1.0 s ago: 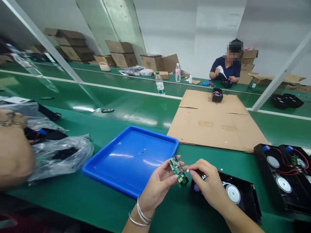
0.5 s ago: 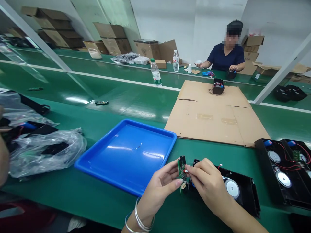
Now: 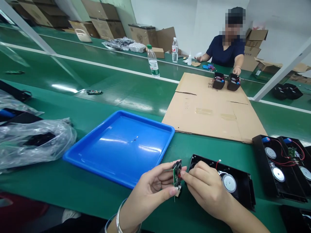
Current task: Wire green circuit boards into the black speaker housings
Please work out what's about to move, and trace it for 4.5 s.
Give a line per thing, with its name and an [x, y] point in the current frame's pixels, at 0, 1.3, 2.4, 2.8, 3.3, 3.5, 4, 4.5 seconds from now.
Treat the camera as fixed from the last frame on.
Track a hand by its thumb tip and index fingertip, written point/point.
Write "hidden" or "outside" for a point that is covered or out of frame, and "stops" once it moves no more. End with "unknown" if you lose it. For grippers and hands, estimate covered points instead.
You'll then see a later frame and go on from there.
green circuit board: [177, 178] [195, 191] [210, 179] [213, 180] [214, 184] [214, 183] [209, 182] [209, 178]
left hand: [181, 186]/[181, 162] [199, 202]/[196, 176] [213, 188]/[213, 172] [211, 185]/[217, 173] [210, 185]/[221, 176] [209, 183]/[222, 179] [208, 185]/[216, 178] [212, 183]/[210, 173]
right hand: [186, 177]/[180, 175] [206, 189]/[198, 190] [222, 180]/[215, 179] [219, 182]/[214, 187] [217, 183]/[214, 189] [217, 182]/[213, 179] [214, 180]/[210, 174] [227, 176]/[226, 172]

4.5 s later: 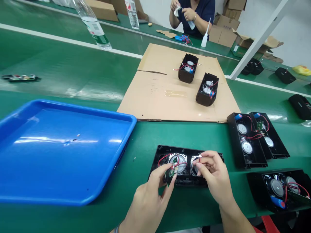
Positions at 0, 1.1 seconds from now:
green circuit board: [172, 172] [178, 178]
left hand: [174, 178]/[173, 166] [177, 178]/[183, 171]
right hand: [197, 163]/[196, 159] [190, 172]/[184, 175]

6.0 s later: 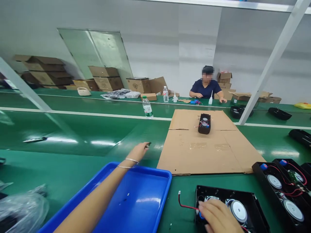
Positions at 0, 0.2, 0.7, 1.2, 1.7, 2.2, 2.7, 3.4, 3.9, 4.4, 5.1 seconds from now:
green circuit board: [148, 144] [159, 176] [179, 217] [198, 225] [195, 224] [201, 228] outside [222, 230] [216, 212] [214, 214] [218, 219]
left hand: [151, 147]/[152, 145] [161, 172]/[162, 167] [181, 221]/[177, 209] [194, 218]/[198, 214] [203, 231]/[203, 215] outside/[210, 216] outside/[214, 225] outside/[227, 224] [221, 217]/[219, 208] [216, 211]/[217, 205] [220, 215]/[226, 210]

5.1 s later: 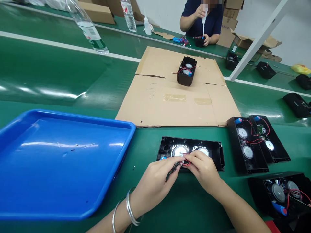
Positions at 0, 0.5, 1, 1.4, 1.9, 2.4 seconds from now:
green circuit board: [175, 168] [174, 168] [177, 155] [181, 158] [179, 161] [179, 164]
left hand: [178, 166]/[187, 160] [178, 166]/[186, 162] [180, 158]/[182, 149] [181, 162]/[184, 152] [179, 163]/[186, 154] [180, 165]/[188, 157]
right hand: [186, 162]/[182, 158] [184, 163]/[179, 157] [196, 153]/[195, 155] [191, 156]/[187, 160] [189, 159]/[187, 159] [189, 158]/[185, 153]

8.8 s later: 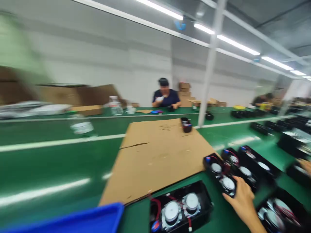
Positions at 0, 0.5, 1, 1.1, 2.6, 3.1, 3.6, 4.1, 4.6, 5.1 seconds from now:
green circuit board: hidden outside outside outside outside outside [40, 219] [121, 232] [131, 228] [130, 227]
black speaker housing: [221, 176] [216, 172] stops

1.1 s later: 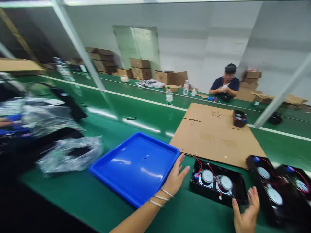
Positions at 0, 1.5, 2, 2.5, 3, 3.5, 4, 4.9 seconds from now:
green circuit board: [131, 118] [131, 118] [132, 117] [154, 135] [182, 164] [186, 167] [186, 166] [188, 174]
left hand: [187, 166]/[185, 156] [158, 152]/[159, 142] [143, 118]/[141, 116] [156, 136]/[155, 132] [184, 166]/[183, 159] [186, 167]/[188, 162] [187, 172]/[189, 163] [187, 181]/[192, 165]

